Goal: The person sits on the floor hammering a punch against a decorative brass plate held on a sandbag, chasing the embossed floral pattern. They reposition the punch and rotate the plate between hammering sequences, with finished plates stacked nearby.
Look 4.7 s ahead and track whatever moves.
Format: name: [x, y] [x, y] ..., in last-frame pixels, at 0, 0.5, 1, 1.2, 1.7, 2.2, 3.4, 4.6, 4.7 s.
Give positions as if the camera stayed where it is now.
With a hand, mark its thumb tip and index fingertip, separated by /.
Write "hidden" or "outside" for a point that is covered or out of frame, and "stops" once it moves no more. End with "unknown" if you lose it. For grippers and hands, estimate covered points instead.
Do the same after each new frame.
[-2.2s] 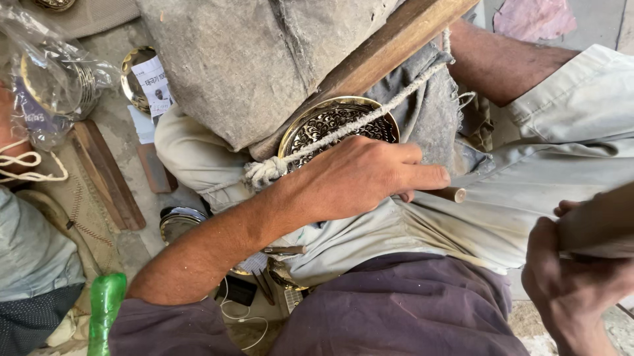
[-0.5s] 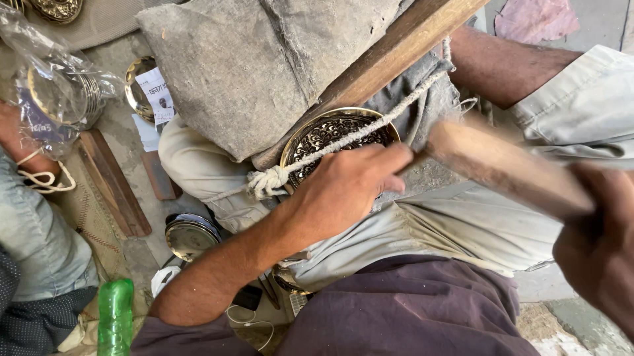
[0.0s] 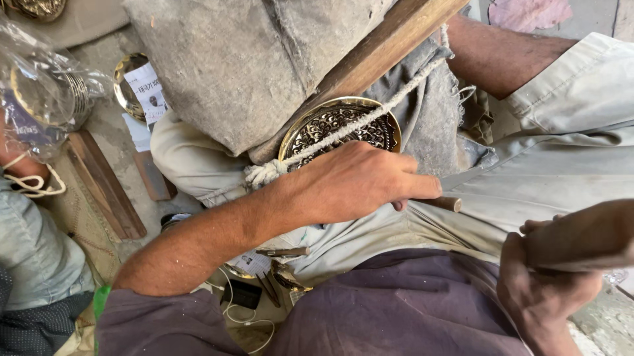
wooden mallet stick: [580, 239] [527, 210] [501, 167] [500, 156] [515, 99] [443, 32] [573, 90] outside [565, 84]
metal punch: [428, 201] [426, 187] [409, 156] [401, 149] [339, 144] [273, 159] [303, 206] [426, 116] [422, 117]
left hand: [407, 187]/[439, 189] [405, 174]/[430, 177] [391, 166]/[397, 158] [389, 166]/[387, 159] [344, 164]/[332, 154] [284, 168]/[260, 151] [338, 208]/[312, 180] [420, 126]/[433, 97] [417, 123]/[431, 95]
right hand: [522, 236]/[550, 232] [526, 233]/[559, 222] [532, 206]/[547, 168] [546, 191]/[549, 150] [485, 170]/[513, 128] [407, 99]/[439, 59] [509, 143]/[536, 121] [633, 124]/[629, 89] [629, 115]/[619, 77]

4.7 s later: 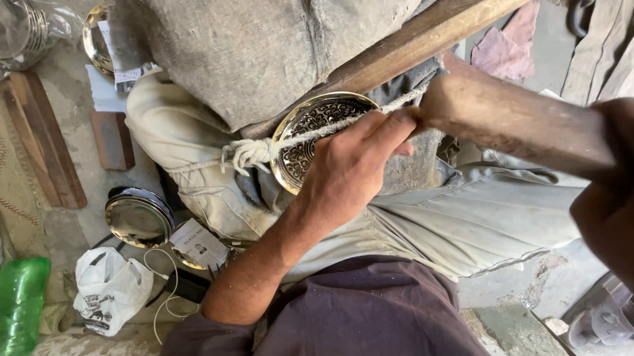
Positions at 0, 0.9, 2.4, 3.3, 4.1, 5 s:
wooden mallet stick: [530, 127] [531, 51] [585, 171] [516, 111] [497, 102] [515, 239]
metal punch: [411, 131] [381, 117] [418, 163] [389, 138] [378, 137] [414, 203]
left hand: [405, 135]/[423, 111] [394, 135]/[378, 113] [396, 163]/[431, 148] [392, 155]/[392, 131] [385, 157]/[377, 135] [389, 186]/[420, 191]
right hand: [574, 162]/[572, 128] [600, 104]/[568, 49] [551, 201]/[564, 173] [538, 151]/[550, 100] [543, 150]/[546, 103] [493, 244]/[513, 227]

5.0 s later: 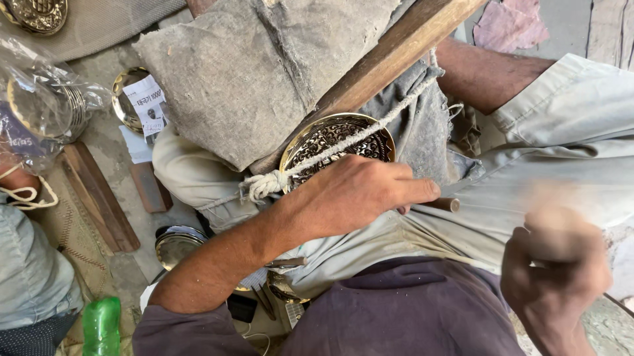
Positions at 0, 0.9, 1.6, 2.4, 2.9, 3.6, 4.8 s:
wooden mallet stick: [553, 222] [571, 171] [552, 122] [431, 107] [445, 109] outside [541, 70]
metal punch: [432, 203] [428, 178] [398, 156] [280, 174] [271, 195] [404, 128] [399, 133]
left hand: [404, 189]/[437, 189] [396, 176]/[425, 173] [388, 176]/[383, 165] [288, 187]/[270, 168] [289, 198]/[270, 184] [419, 151]/[408, 108] [406, 150]/[400, 123]
right hand: [530, 230]/[547, 210] [523, 210]/[544, 188] [550, 178]/[542, 139] [402, 147]/[433, 104] [415, 150]/[450, 120] [592, 216]/[614, 201] [579, 117]/[546, 78]

